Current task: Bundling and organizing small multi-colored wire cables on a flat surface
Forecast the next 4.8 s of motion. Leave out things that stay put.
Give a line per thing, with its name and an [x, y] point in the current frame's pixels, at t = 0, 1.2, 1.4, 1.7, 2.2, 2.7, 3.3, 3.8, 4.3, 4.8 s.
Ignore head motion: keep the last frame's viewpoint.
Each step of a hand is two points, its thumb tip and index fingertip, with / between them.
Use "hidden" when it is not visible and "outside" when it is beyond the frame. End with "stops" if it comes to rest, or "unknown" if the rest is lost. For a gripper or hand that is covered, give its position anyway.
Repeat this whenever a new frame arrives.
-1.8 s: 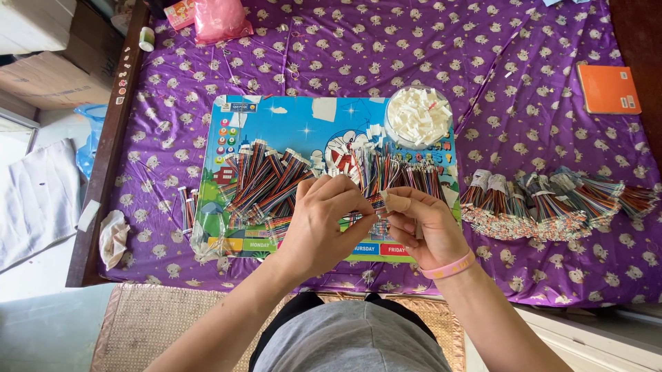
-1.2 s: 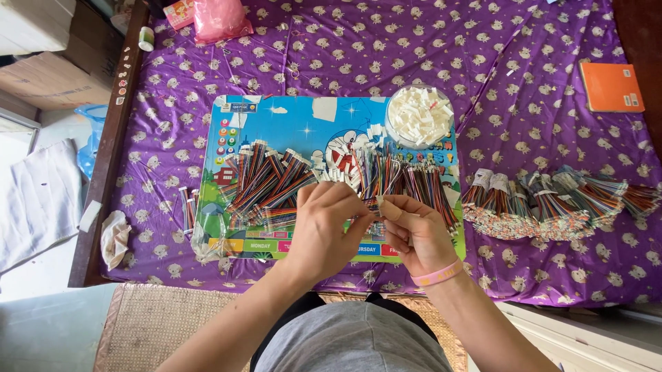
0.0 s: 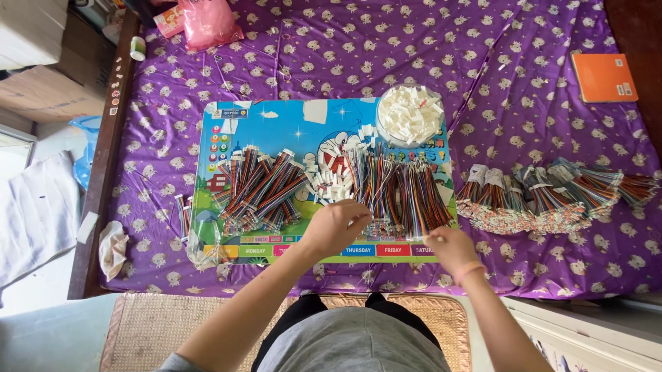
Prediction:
multicolored wire bundle: hidden [361, 190] [357, 180] [376, 175] [378, 168] [353, 172] [356, 186] [338, 203] [350, 260] [343, 262]
left hand: [366, 218]/[369, 218] [333, 205]/[334, 194] [345, 205]/[342, 202] [365, 202]/[372, 206] [360, 200]/[373, 193] [375, 215]/[378, 227] [377, 209]/[389, 214] [321, 167]/[335, 164] [389, 221]/[389, 231] [380, 219]/[381, 238]
right hand: [427, 241]/[425, 243] [413, 215]/[398, 217] [400, 211]/[386, 221] [366, 220]/[364, 234] [372, 218]/[370, 234] [371, 232]/[378, 250] [386, 241]/[383, 250] [367, 251]/[352, 258] [376, 198]/[365, 203] [374, 196]/[364, 201]

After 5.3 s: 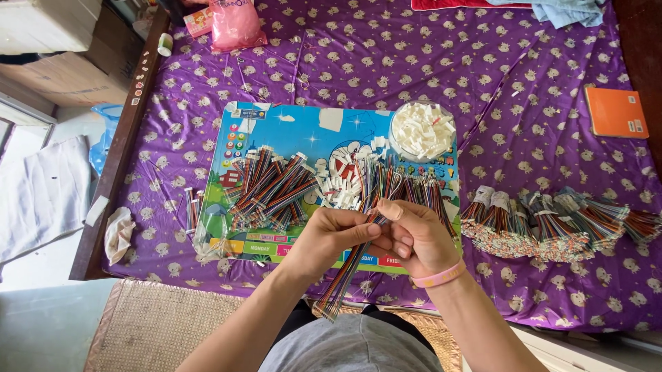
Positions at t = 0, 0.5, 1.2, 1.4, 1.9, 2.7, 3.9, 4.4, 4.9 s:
multicolored wire bundle: [348, 266] [339, 256] [328, 266] [317, 262] [319, 259] [317, 259] [314, 264] [325, 247] [329, 244]
left hand: [389, 228]/[390, 241] [371, 222]/[373, 230] [371, 253]/[375, 256] [365, 253]/[367, 254] [369, 253]/[368, 257] [369, 256]/[370, 257] [367, 251]/[372, 259] [371, 243]/[371, 255] [366, 241]/[361, 263]
right hand: [386, 205]/[376, 214] [397, 193]/[371, 204] [382, 242]/[370, 233] [385, 237]/[376, 232] [394, 244]/[381, 236] [391, 246]/[380, 239] [386, 245]/[380, 239] [383, 239]/[378, 234] [374, 241]/[372, 236]

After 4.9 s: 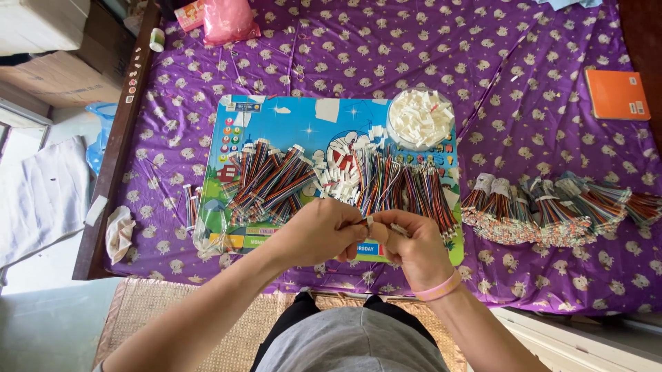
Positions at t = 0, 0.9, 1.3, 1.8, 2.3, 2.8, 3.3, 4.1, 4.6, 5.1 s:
multicolored wire bundle: [326, 234] [292, 178] [288, 182] hidden hidden hidden hidden hidden hidden hidden
multicolored wire bundle: hidden hidden [362, 186] [394, 176] [361, 187] [357, 228] [356, 247] [350, 255] [334, 241] [330, 256]
white plastic connector: [369, 224] [316, 159] [318, 158] hidden hidden hidden hidden hidden hidden hidden
left hand: [363, 229]/[359, 251] [310, 175]/[306, 156] [356, 210]/[356, 214] [391, 212]/[387, 219] [367, 177]/[377, 184] [377, 181]/[381, 194] [385, 208]/[383, 225] [383, 214]/[385, 228] [360, 205]/[367, 212] [370, 233]/[375, 238]
right hand: [372, 229]/[370, 224] [426, 224]/[432, 229] [428, 216]/[427, 228] [397, 229]/[385, 236] [376, 238]/[374, 250] [397, 209]/[394, 227] [386, 190]/[379, 195] [380, 196]/[372, 206] [390, 210]/[371, 202] [380, 221]/[368, 216]

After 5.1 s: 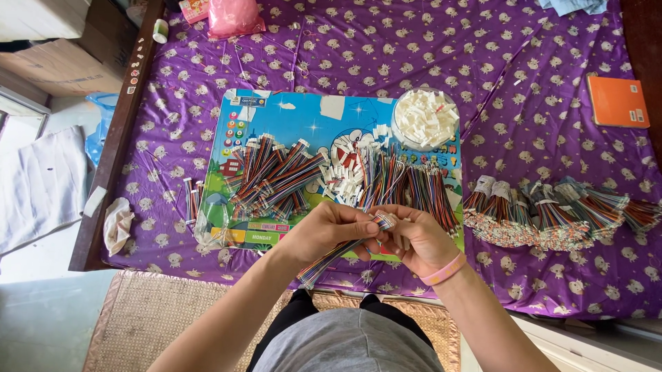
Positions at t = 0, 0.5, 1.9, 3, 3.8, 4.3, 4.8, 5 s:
multicolored wire bundle: [336, 253] [323, 248] [315, 253] [317, 252] [322, 242] [317, 246] [326, 248] [337, 234]
white plastic connector: [387, 220] [386, 230] [380, 237] [379, 233] [380, 223] [382, 224] [383, 221] [387, 217]
left hand: [379, 230]/[383, 236] [373, 240]/[375, 245] [368, 247]/[370, 248] [370, 245]/[372, 248] [374, 232]/[374, 241] [374, 229]/[370, 245] [375, 226]/[372, 243] [369, 222]/[372, 241]
right hand: [386, 220]/[374, 214] [398, 230]/[385, 224] [391, 240]/[382, 233] [384, 239]/[381, 232] [387, 229]/[382, 222] [391, 228]/[386, 223] [387, 223]/[383, 219] [390, 218]/[386, 212]

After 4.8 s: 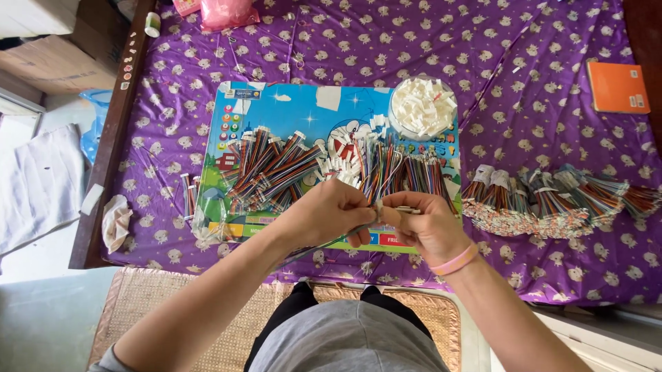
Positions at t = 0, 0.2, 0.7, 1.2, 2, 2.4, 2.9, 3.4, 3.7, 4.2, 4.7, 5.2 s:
multicolored wire bundle: [323, 239] [333, 225] [330, 218] [336, 215] [308, 181] hidden hidden hidden hidden hidden hidden hidden
multicolored wire bundle: hidden hidden hidden hidden hidden [396, 195] [387, 199] [390, 164] [375, 159] [353, 178] [354, 219] [358, 243]
white plastic connector: [379, 211] [383, 206] [377, 205] [371, 206] [321, 149] hidden hidden hidden hidden hidden hidden hidden
left hand: [371, 216]/[368, 233] [365, 212]/[368, 231] [367, 208]/[368, 226] [365, 207]/[356, 222] [360, 196]/[364, 192] [384, 215]/[387, 221] [385, 193]/[396, 202] [393, 203]/[392, 208] [394, 197]/[394, 210] [349, 153]/[361, 155] [368, 166]/[374, 177] [397, 207]/[388, 222]
right hand: [383, 213]/[379, 209] [387, 208]/[382, 202] [381, 211]/[377, 204] [371, 213]/[369, 208] [425, 227]/[422, 225] [406, 210]/[415, 225] [395, 204]/[392, 212] [394, 217]/[384, 221] [388, 218]/[387, 230] [379, 230]/[378, 239] [384, 228]/[372, 236] [388, 190]/[379, 193]

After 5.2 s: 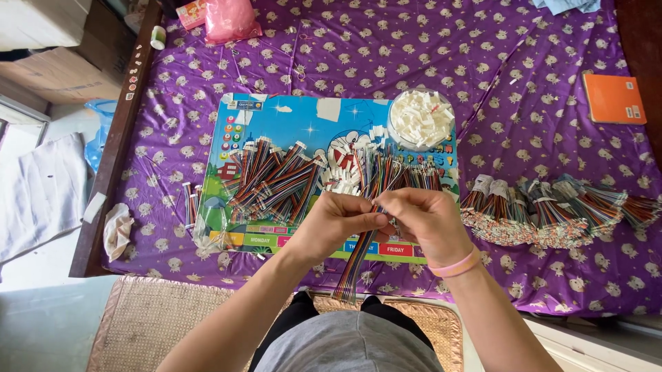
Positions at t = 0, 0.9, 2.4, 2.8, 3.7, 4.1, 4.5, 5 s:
multicolored wire bundle: [358, 252] [338, 253] [322, 254] [316, 254] [317, 255] [314, 256] [316, 253] [327, 239]
white plastic connector: hidden [389, 215] [373, 237] [381, 237] [381, 239] [378, 239] [376, 234] [378, 230]
left hand: [396, 217]/[387, 232] [376, 229]/[378, 235] [373, 264]/[379, 262] [368, 251]/[370, 252] [368, 254]/[370, 255] [370, 251]/[372, 252] [371, 244]/[371, 253] [369, 235]/[370, 250]
right hand: [387, 200]/[378, 203] [385, 210]/[370, 200] [378, 242]/[365, 240] [393, 241]/[381, 234] [392, 243]/[380, 233] [385, 241]/[378, 235] [377, 239]/[373, 238] [377, 231]/[374, 228]

